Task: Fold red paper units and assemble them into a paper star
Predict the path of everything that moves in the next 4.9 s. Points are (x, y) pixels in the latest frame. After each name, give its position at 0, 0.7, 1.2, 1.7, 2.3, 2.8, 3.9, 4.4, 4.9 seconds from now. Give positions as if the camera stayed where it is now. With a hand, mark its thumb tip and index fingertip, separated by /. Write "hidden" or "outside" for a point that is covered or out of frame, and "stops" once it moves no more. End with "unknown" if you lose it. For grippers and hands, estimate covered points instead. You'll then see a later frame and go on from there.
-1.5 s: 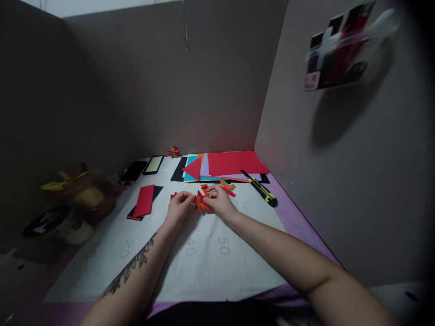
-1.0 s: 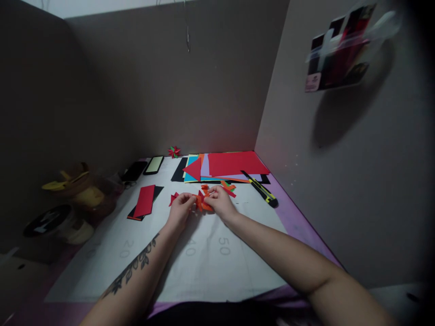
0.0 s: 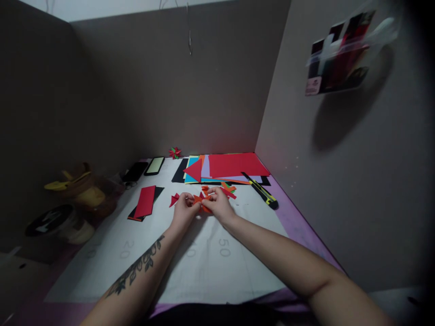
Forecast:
red and orange paper star: (203, 204) (223, 187) (221, 188) (218, 189) (218, 190) (211, 193) (207, 197) stops
folded red paper unit: (176, 197) (176, 197) (176, 197) (185, 199) (179, 199) (201, 198) (203, 201) stops
left hand: (200, 204)/(193, 199) (196, 187)/(195, 187) (206, 187)/(206, 186) (188, 204)/(185, 201) (182, 202)/(184, 197) (201, 192)/(199, 194) (202, 199)/(198, 198) stops
right hand: (203, 201)/(208, 194) (225, 182)/(231, 179) (223, 184)/(228, 180) (220, 186)/(225, 182) (219, 188)/(223, 184) (217, 190)/(220, 185) (210, 196)/(210, 188) (209, 197)/(208, 191) (209, 198)/(207, 191)

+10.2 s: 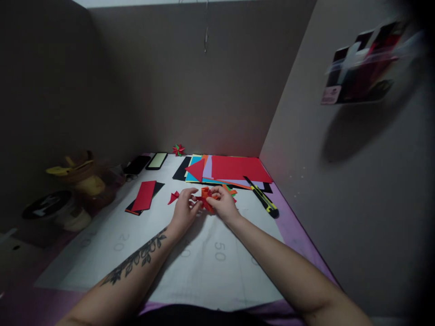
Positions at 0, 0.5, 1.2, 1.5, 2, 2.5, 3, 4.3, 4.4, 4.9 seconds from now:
left hand: (199, 202)/(200, 194) (200, 201)/(204, 200) (198, 202)/(202, 203) (198, 200)/(199, 203) (198, 200)/(202, 198) (204, 202)/(204, 201) (201, 198)/(200, 202) (203, 200)/(199, 196) (204, 201)/(199, 193) (200, 199)/(199, 199)
right hand: (207, 198)/(210, 193) (208, 197)/(211, 190) (208, 199)/(211, 191) (207, 200)/(210, 192) (207, 198)/(211, 191) (209, 198)/(211, 192) (208, 198)/(211, 192) (205, 202)/(209, 193) (205, 203)/(208, 194) (205, 207)/(208, 197)

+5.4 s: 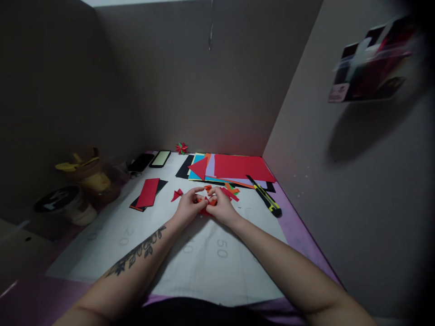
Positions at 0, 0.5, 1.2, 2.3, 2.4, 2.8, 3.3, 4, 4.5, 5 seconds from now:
red and orange paper star: (209, 203) (207, 205) (207, 199) (224, 189) (223, 188) (223, 188) (224, 189) (219, 191) (212, 196) (210, 198)
folded orange paper unit: (208, 188) (208, 188) (208, 188) (208, 188) (208, 188) (208, 188) (212, 191) (204, 198) stops
left hand: (209, 201)/(205, 190) (203, 194)/(199, 185) (206, 199)/(203, 197) (182, 194)/(182, 189) (183, 194)/(182, 190) (201, 179)/(199, 181) (209, 189)/(207, 190) (203, 193)/(202, 192) stops
right hand: (207, 206)/(209, 196) (206, 205)/(209, 195) (207, 197)/(210, 191) (225, 186)/(232, 182) (224, 186)/(231, 182) (225, 186)/(232, 181) (225, 186)/(232, 181) (219, 189)/(225, 183) (212, 196)/(215, 186) (211, 197)/(213, 189)

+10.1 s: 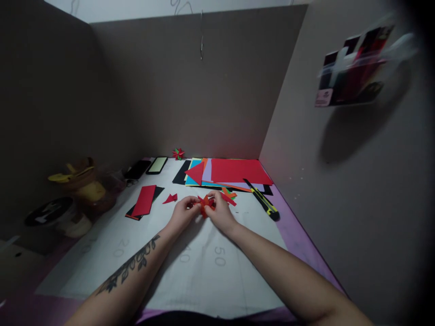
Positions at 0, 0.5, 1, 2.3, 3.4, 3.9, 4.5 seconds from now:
folded red paper unit: (171, 198) (171, 198) (171, 198) hidden (202, 206) stops
left hand: (201, 205)/(201, 203) (204, 204)/(203, 207) (200, 201)/(194, 201) (185, 194)/(185, 195) (200, 199)/(197, 203) stops
right hand: (208, 207)/(208, 197) (208, 206)/(208, 197) (204, 208)/(207, 198) (205, 208)/(208, 198) (212, 199)/(215, 191) (211, 202)/(212, 193) (207, 204)/(210, 195)

